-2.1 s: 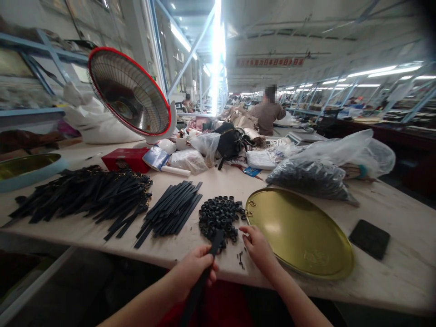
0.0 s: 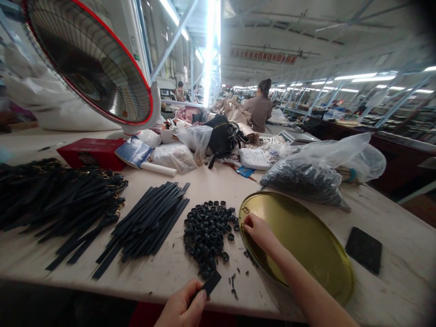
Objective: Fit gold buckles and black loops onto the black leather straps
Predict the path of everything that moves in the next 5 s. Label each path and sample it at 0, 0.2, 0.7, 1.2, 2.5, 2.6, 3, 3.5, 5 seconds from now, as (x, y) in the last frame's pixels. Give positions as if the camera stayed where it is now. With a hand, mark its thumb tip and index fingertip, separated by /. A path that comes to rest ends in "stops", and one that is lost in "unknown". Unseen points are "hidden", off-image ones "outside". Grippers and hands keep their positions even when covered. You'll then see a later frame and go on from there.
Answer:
black leather strap: (207, 284) (207, 282) (205, 326) (211, 319) (206, 293) (206, 291) (203, 293) (200, 312) outside
gold buckle: (243, 224) (236, 253) outside outside hidden hidden hidden hidden outside
black loop: hidden hidden hidden hidden (236, 225) (234, 226) (221, 301) outside outside
right hand: (245, 226)/(246, 226) (238, 251)/(240, 252) outside outside (239, 229)/(238, 234) (237, 231)/(237, 236) (220, 309)/(221, 293) outside outside

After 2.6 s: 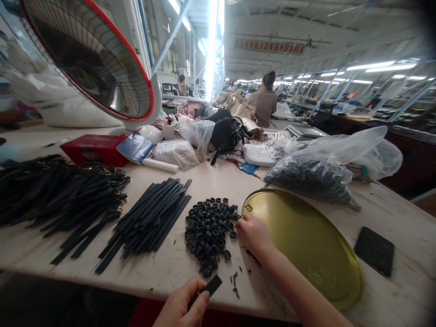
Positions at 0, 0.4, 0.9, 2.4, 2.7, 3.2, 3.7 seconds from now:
black leather strap: (207, 291) (205, 289) (203, 307) outside outside outside outside
black loop: (236, 224) (223, 307) outside outside outside hidden hidden
left hand: (212, 292)/(208, 304) outside outside outside outside outside outside
right hand: (240, 230)/(239, 235) (221, 315)/(223, 297) outside outside outside outside outside

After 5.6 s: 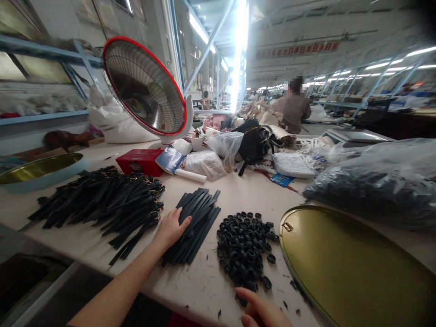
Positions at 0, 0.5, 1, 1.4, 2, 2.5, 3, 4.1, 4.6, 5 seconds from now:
black leather strap: hidden hidden (188, 231) outside outside outside outside hidden outside outside
gold buckle: (288, 227) (288, 227) (288, 227) (288, 227) (288, 227) (288, 227) (288, 227) (285, 225) outside outside
black loop: hidden hidden hidden hidden (269, 289) (273, 304) outside hidden hidden hidden
bunch of plain black straps: (192, 225) (210, 234) (207, 236) stops
left hand: (190, 218)/(182, 209) (204, 227)/(199, 218) (186, 236)/(183, 240) outside outside outside outside unknown

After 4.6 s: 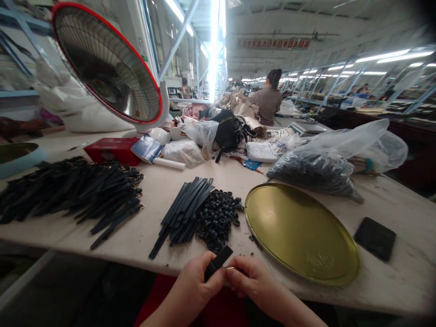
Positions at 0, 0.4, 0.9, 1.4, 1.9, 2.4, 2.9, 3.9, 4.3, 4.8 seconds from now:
black leather strap: (215, 263) (212, 296) (217, 314) (225, 293) (219, 287) (211, 263) (209, 300) (204, 298) (207, 281) (211, 287)
gold buckle: (225, 268) (224, 299) (221, 300) (217, 289) (211, 284) hidden hidden (217, 290) (229, 262) (230, 282)
black loop: hidden hidden hidden hidden hidden (237, 219) (225, 292) (213, 298) (218, 274) (215, 285)
left hand: (224, 268)/(222, 275) (219, 304)/(220, 308) (225, 323)/(223, 321) (220, 293)/(216, 309) (219, 290)/(208, 297) (215, 262)/(212, 272) (218, 302)/(220, 315) (210, 296)/(206, 288) (214, 282)/(210, 284) (214, 295)/(220, 282)
right hand: (226, 273)/(230, 286) (225, 310)/(225, 302) (222, 311)/(224, 308) (226, 288)/(224, 300) (217, 293)/(219, 294) (238, 223)/(238, 226) (227, 298)/(224, 289) (216, 298)/(213, 295) (222, 264)/(226, 270) (220, 279)/(219, 281)

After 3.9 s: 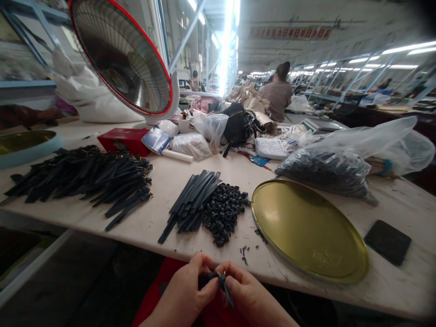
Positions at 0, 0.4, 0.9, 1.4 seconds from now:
black leather strap: (213, 280) (214, 265) (217, 272) (212, 318)
gold buckle: (224, 274) (235, 249) (236, 267) (234, 309)
black loop: (221, 281) (225, 260) (221, 270) hidden
left hand: (218, 279)/(214, 272) (221, 267)/(218, 269) (221, 279)/(226, 267) outside/(223, 309)
right hand: (224, 280)/(220, 278) (229, 251)/(232, 257) (227, 265)/(225, 267) (222, 302)/(221, 308)

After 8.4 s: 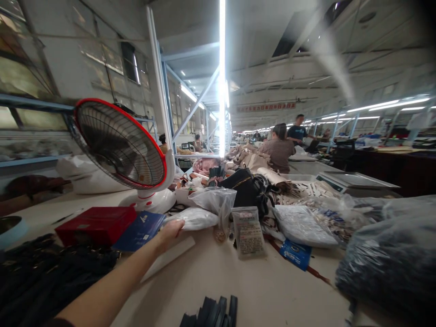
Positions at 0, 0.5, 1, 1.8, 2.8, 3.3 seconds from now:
white plastic-wrapped packet: (192, 219) (202, 266) (201, 268) hidden hidden hidden
left hand: (186, 220)/(184, 230) (216, 290)/(207, 306) (190, 255)/(188, 263) unknown

